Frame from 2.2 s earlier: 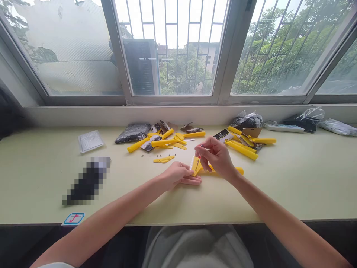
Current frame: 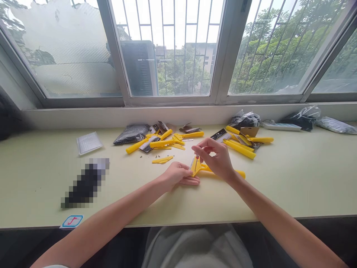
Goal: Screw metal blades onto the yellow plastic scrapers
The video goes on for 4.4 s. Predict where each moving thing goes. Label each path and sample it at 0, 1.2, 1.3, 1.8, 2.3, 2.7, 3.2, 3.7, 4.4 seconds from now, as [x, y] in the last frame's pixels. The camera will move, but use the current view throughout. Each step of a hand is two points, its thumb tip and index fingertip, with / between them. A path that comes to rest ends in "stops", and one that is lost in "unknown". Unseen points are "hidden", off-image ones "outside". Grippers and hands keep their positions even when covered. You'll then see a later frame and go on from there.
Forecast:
small screwdriver: [197, 159] [197, 160] [197, 160] [198, 160] [198, 160] [197, 157] [205, 134] [206, 135] [203, 132]
yellow plastic scraper: [214, 171] [215, 172] [215, 172] [215, 172] [215, 172] [213, 168] [211, 165] stops
right hand: [193, 150]/[199, 153] [193, 149]/[201, 154] [194, 149]/[201, 154] [195, 149]/[202, 155] [194, 150]/[202, 155] [196, 152]/[197, 155] [203, 132]/[207, 132] [206, 130]/[206, 130] [203, 129]/[204, 130]

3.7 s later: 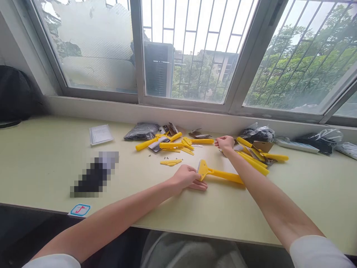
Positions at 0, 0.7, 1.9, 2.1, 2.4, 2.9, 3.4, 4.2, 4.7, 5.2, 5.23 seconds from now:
small screwdriver: [216, 143] [214, 139] [218, 131] [217, 138] [213, 140] [211, 139] [205, 141] [203, 127] [201, 121] [188, 129] [189, 130]
yellow plastic scraper: [221, 175] [220, 174] [207, 142] [204, 138] [199, 140] [193, 143] [190, 143] [192, 137] [190, 133] [187, 145] [188, 147]
black and brown cardboard sleeve: hidden hidden hidden hidden hidden hidden [195, 139] [192, 135] [190, 134] [183, 136] [183, 141]
left hand: [206, 178]/[203, 179] [206, 178]/[203, 179] [196, 149]/[191, 152] [190, 146]/[184, 149] [189, 150]/[184, 152] [186, 154]/[186, 156] [183, 152]/[184, 155] [187, 151]/[184, 153] [184, 143]/[181, 146] [188, 146]/[184, 151] [188, 146]/[184, 151]
right hand: [217, 138]/[218, 138] [215, 136]/[215, 137] [219, 130]/[219, 131] [217, 134]/[217, 136] [214, 137]/[213, 138] [214, 139]/[211, 139] [204, 141]/[203, 148] [201, 134]/[198, 136] [199, 130]/[195, 133] [186, 136]/[186, 144] [187, 137]/[186, 146]

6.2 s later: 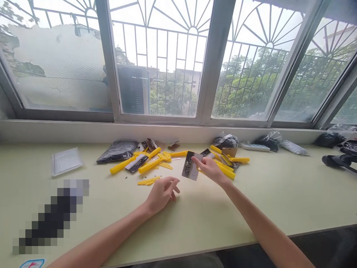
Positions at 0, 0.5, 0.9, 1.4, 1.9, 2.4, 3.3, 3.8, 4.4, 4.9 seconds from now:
yellow plastic scraper: [215, 165] [244, 165] [242, 170] stops
yellow plastic scraper: [153, 164] [153, 164] [153, 164] [152, 165] [167, 167] [213, 177] [214, 183] [215, 182] [208, 190] [199, 195]
yellow plastic scraper: [177, 155] [177, 155] [177, 155] [177, 155] [177, 155] [177, 155] [177, 155] [190, 156] [191, 160] [191, 160]
black and brown cardboard sleeve: [192, 166] [228, 144] [222, 156] stops
metal scraper blade: hidden hidden hidden hidden hidden hidden hidden hidden [174, 171] [178, 178]
left hand: [178, 180]/[180, 184] [180, 180]/[185, 179] [164, 172]/[163, 166] [151, 163]/[151, 163] [165, 165]/[167, 170] [178, 166]/[176, 169] [172, 159]/[167, 161] [169, 153]/[168, 155] [169, 173]/[167, 178] [172, 183]/[172, 188]
right hand: [194, 157]/[202, 168] [227, 140]/[228, 141] [192, 168]/[186, 160] [191, 169]/[187, 164] [186, 162]/[183, 165] [197, 155]/[194, 167] [188, 168]/[190, 179] [188, 169]/[190, 177] [179, 178]/[180, 181] [180, 182]/[179, 186]

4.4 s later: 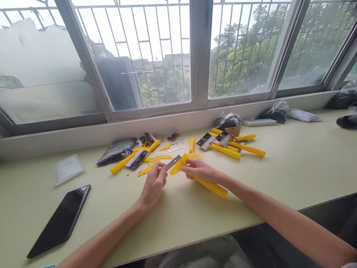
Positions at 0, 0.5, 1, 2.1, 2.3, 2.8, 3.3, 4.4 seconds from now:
small screwdriver: hidden hidden hidden [188, 197] [188, 198] [180, 191] [174, 185] [162, 151]
yellow plastic scraper: [201, 179] [201, 184] [190, 172] [190, 180] [190, 180] [192, 184] [196, 195] [186, 188]
metal scraper blade: [173, 162] [178, 169] [175, 173] [181, 187] [182, 187] [180, 176] [176, 190] [170, 187]
left hand: [167, 166]/[167, 171] [173, 175]/[174, 180] [170, 176]/[172, 178] [169, 182]/[169, 189] [170, 183]/[170, 189] [177, 185]/[184, 182] [182, 189]/[182, 190] [176, 188]/[172, 185]
right hand: [179, 168]/[181, 172] [180, 173]/[181, 177] [183, 175]/[178, 174] [187, 182]/[174, 176] [186, 180]/[174, 177] [181, 181]/[193, 187] [178, 189]/[193, 198] [166, 161]/[164, 157]

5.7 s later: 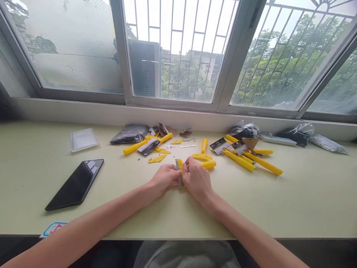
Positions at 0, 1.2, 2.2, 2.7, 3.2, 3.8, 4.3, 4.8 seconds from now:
small screwdriver: hidden hidden hidden [200, 142] [187, 156] [182, 155] [194, 152] [221, 186]
yellow plastic scraper: [198, 167] [198, 170] [201, 163] [202, 178] [203, 179] [204, 180] [204, 178] [202, 176]
metal scraper blade: [179, 173] [179, 173] [181, 166] hidden hidden [197, 197] [196, 194] [196, 193]
yellow plastic clamp plate: [181, 167] [183, 174] [184, 171] hidden hidden [198, 192] [197, 189] [197, 188]
tiny metal screw: hidden hidden hidden hidden hidden [174, 156] [180, 152] [195, 186]
left hand: [187, 171]/[179, 173] [189, 169]/[180, 173] [190, 171]/[183, 171] [186, 184]/[186, 185] unknown
right hand: [186, 166]/[186, 168] [186, 175]/[186, 172] [187, 167]/[186, 169] [201, 148]/[198, 147] [188, 152]/[189, 155] [185, 154]/[181, 157] [199, 151]/[194, 154] [227, 184]/[219, 189]

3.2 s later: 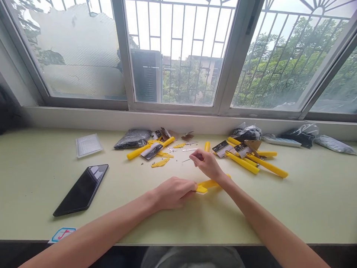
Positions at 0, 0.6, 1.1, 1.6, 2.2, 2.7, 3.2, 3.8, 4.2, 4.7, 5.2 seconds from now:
small screwdriver: [190, 159] [185, 159] [197, 155] [225, 190] [226, 190] [229, 185] [243, 189] [267, 201] [269, 214] [248, 190] [222, 183]
yellow plastic scraper: [207, 183] [208, 184] [207, 182] [206, 180] [206, 180] [208, 180] [205, 177] stops
metal scraper blade: hidden [201, 201] [200, 198] [200, 197] [200, 197] [200, 196] [199, 194] [199, 192] [199, 193] stops
yellow plastic clamp plate: hidden [201, 196] [200, 193] [200, 192] [201, 193] [201, 192] [200, 189] [200, 188] [199, 189] stops
tiny metal screw: hidden [177, 160] [183, 156] [199, 190] [203, 189] [222, 202] [243, 218] [243, 218] [243, 217] [221, 191] [202, 186]
right hand: [191, 155]/[192, 159] [188, 157]/[184, 161] [201, 155]/[197, 157] [231, 188]/[223, 193] [233, 188]/[225, 194] [237, 184]/[229, 188] [249, 189]/[242, 195] [279, 190]/[273, 205] [281, 191]/[280, 213] [265, 172]/[258, 189] [232, 168]/[228, 185]

